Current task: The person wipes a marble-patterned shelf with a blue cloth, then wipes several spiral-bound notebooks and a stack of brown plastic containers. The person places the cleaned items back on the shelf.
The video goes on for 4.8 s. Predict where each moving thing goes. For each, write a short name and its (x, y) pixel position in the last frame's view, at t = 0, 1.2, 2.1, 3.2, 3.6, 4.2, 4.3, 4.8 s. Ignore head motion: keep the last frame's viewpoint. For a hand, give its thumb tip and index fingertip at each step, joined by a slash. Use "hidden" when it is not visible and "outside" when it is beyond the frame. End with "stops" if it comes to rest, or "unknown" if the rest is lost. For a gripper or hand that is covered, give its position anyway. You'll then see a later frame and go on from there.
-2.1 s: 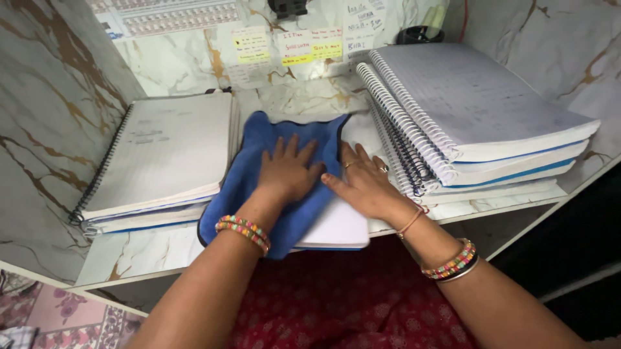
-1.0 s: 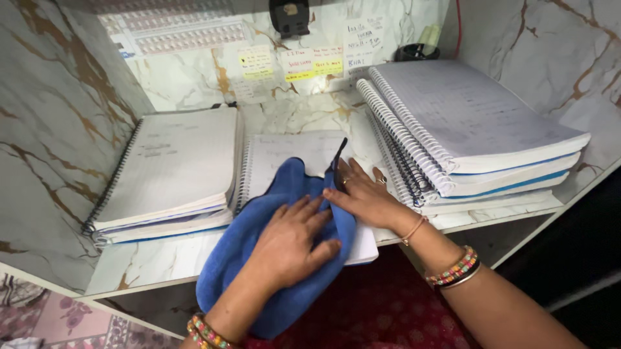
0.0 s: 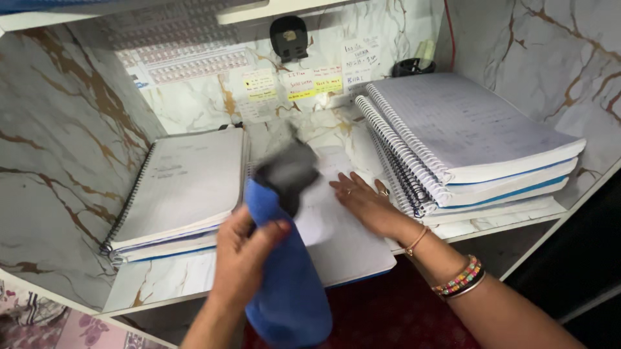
blue cloth: (286, 247) (304, 212) (283, 195) (280, 225) (277, 197) (276, 218) (276, 221) (296, 253)
white spiral notebook: (325, 218) (335, 238) (321, 228) (332, 236) (322, 217) (326, 227) (327, 225) (311, 193)
left hand: (290, 229)/(292, 223) (339, 175)/(330, 166) (325, 173)/(319, 154) (327, 198)/(318, 176) (309, 171)/(294, 155) (324, 192)/(316, 173) (326, 193)/(317, 174) (335, 283)/(346, 244)
right hand: (340, 203)/(332, 184) (340, 219)/(337, 182) (333, 221)/(341, 180) (337, 217)/(341, 175) (333, 216)/(342, 179) (337, 214)/(345, 177) (339, 212)/(345, 178) (347, 204)/(344, 182)

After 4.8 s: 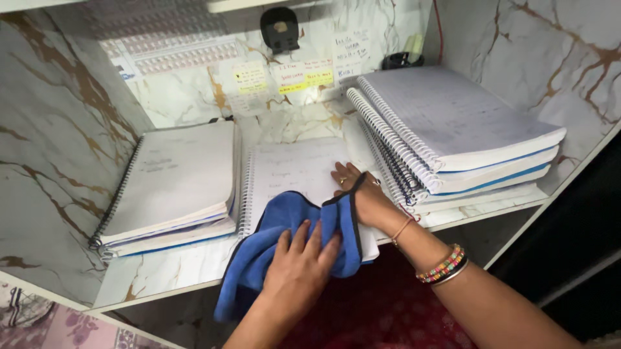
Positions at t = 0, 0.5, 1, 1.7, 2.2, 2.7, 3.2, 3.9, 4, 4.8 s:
blue cloth: (286, 242) (290, 187) (400, 162) (257, 149) (158, 177) (171, 175) (187, 166) (180, 160) (176, 156) (173, 210)
white spiral notebook: (301, 184) (340, 166) (384, 96) (448, 113) stops
spiral notebook with blue back cover: (175, 179) (175, 179) (175, 179) (175, 179) (175, 179) (175, 179) (175, 179) (175, 179) (175, 179) (198, 191)
left hand: (325, 271)/(336, 233) (302, 210)/(307, 181) (419, 190)/(430, 168) (231, 119)/(223, 106) (179, 139)/(144, 123) (197, 153)/(180, 137) (214, 150)/(206, 132) (213, 146)/(200, 128) (205, 142)/(187, 127) (206, 188)/(190, 166)
right hand: (337, 194)/(334, 172) (384, 136)/(338, 154) (459, 87)/(446, 86) (460, 85)/(466, 40) (210, 182)/(204, 161) (211, 204)/(214, 156) (211, 206)/(216, 150) (215, 205)/(220, 156) (215, 204)/(221, 155) (225, 225)/(228, 173)

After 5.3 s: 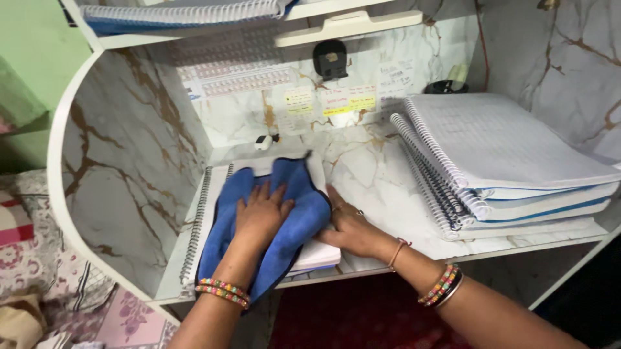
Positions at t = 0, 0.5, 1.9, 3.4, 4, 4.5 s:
blue cloth: (267, 221) (304, 230) (234, 217) (346, 206) (323, 198) (326, 219)
spiral notebook with blue back cover: (281, 213) (271, 208) (357, 218) (386, 216) (360, 221) (361, 217)
left hand: (292, 206)/(282, 187) (329, 204)/(319, 190) (181, 200)/(207, 185) (372, 184)/(359, 169) (347, 175)/(341, 163) (355, 193)/(349, 176)
right hand: (314, 237)/(315, 201) (334, 221)/(324, 213) (309, 244)/(308, 243) (391, 222)/(396, 197) (360, 226)/(362, 198) (363, 224)/(361, 196)

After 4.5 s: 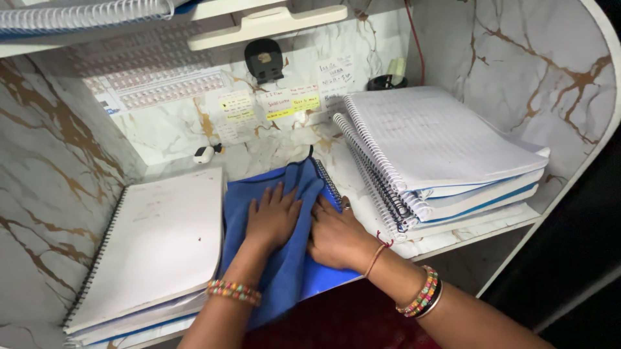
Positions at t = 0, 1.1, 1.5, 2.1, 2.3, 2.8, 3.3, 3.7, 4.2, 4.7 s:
blue cloth: (272, 235) (283, 249) (303, 260) (289, 251) (295, 240) (289, 227) (287, 241) (282, 224) (286, 268) (282, 277)
spiral notebook with blue back cover: (296, 238) (291, 215) (287, 215) (294, 224) (290, 224) (297, 232) (296, 234) (299, 231) (288, 227) (286, 219)
left hand: (299, 203)/(293, 185) (312, 225)/(294, 202) (331, 242)/(316, 220) (321, 209)/(300, 194) (333, 204)/(316, 187) (321, 196)/(306, 178) (317, 204)/(301, 186) (315, 193)/(299, 176) (328, 246)/(319, 220) (318, 294)/(320, 257)
right hand: (306, 239)/(303, 207) (333, 238)/(327, 216) (336, 242)/(323, 218) (338, 239)/(327, 213) (340, 239)/(334, 220) (338, 241)/(331, 206) (340, 243)/(331, 209) (337, 242)/(332, 208) (336, 266)/(329, 207) (346, 281)/(326, 212)

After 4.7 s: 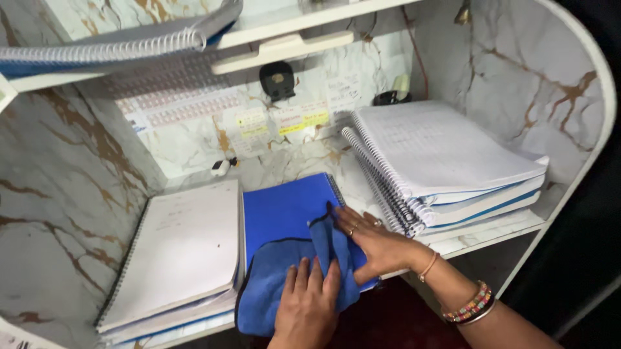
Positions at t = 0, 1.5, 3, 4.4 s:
blue cloth: (296, 276) (351, 243) (175, 259) (173, 231)
spiral notebook with blue back cover: (299, 223) (397, 151) (417, 128) (416, 141)
left hand: (330, 294)/(331, 258) (303, 199)/(320, 195) (179, 240)/(182, 238) (168, 217)/(172, 212)
right hand: (356, 281)/(336, 217) (478, 124)/(488, 108) (461, 173)/(428, 156) (235, 259)/(226, 229)

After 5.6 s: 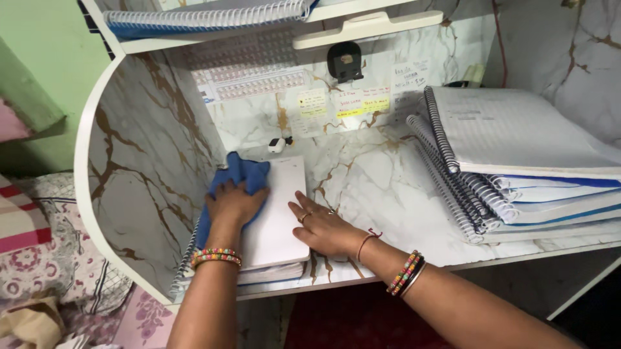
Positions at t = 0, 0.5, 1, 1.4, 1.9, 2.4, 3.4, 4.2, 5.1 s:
blue cloth: (233, 192) (263, 232) (247, 224) (211, 218) (239, 257) (271, 248) (366, 223) (370, 243) (351, 240)
spiral notebook with blue back cover: (262, 213) (262, 213) (251, 214) (257, 213) (294, 219) (398, 201) (380, 200) (384, 192) (386, 200)
left hand: (268, 194)/(245, 182) (296, 243)/(278, 219) (270, 231)/(250, 213) (233, 214)/(216, 207) (243, 227)/(238, 227) (254, 220)/(263, 221) (398, 203)/(374, 188) (406, 236)/(389, 204) (357, 212)/(344, 207)
right hand: (297, 231)/(292, 202) (294, 234)/(291, 221) (294, 232)/(293, 205) (295, 232)/(297, 202) (335, 211)/(338, 173) (352, 148)/(338, 143) (408, 218)/(401, 193) (398, 200)/(397, 181) (400, 186)/(404, 167)

